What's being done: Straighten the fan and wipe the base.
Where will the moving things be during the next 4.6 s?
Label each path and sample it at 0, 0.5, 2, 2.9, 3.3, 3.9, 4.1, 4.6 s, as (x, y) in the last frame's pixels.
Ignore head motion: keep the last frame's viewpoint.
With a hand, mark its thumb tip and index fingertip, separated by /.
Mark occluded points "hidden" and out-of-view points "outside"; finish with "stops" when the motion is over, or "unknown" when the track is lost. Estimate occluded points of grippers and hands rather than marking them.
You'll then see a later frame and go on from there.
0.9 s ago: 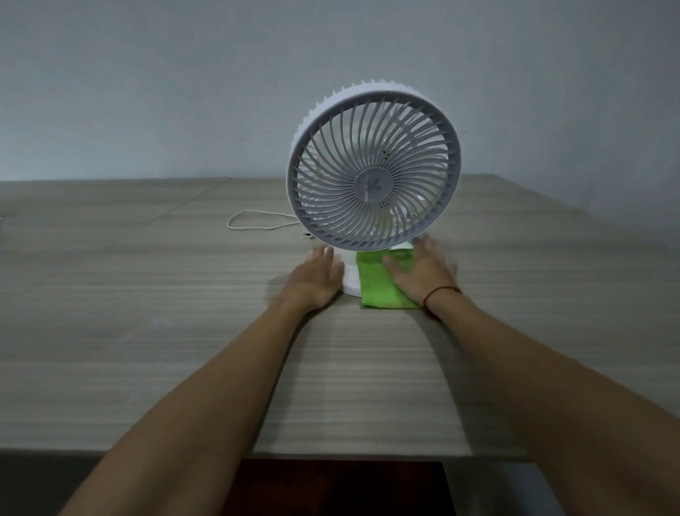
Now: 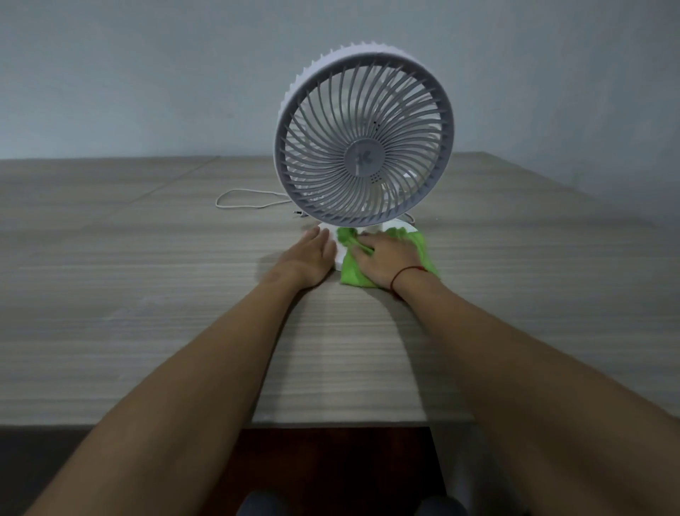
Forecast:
green cleaning cloth: (382, 257) (412, 245) (385, 256) (370, 263) (375, 265) (309, 284) (224, 293) (178, 319)
left hand: (332, 242)/(325, 237) (331, 242)/(325, 240) (326, 243)/(324, 230) (336, 236)/(320, 256) (373, 249)/(345, 262) (291, 258)/(278, 244) (207, 263)/(187, 247) (160, 289)/(156, 281)
right hand: (353, 246)/(358, 236) (402, 228)/(411, 223) (373, 255)/(371, 240) (406, 231)/(406, 227) (381, 251)/(412, 244) (319, 272)/(323, 271) (219, 282)/(246, 271) (173, 305)/(184, 291)

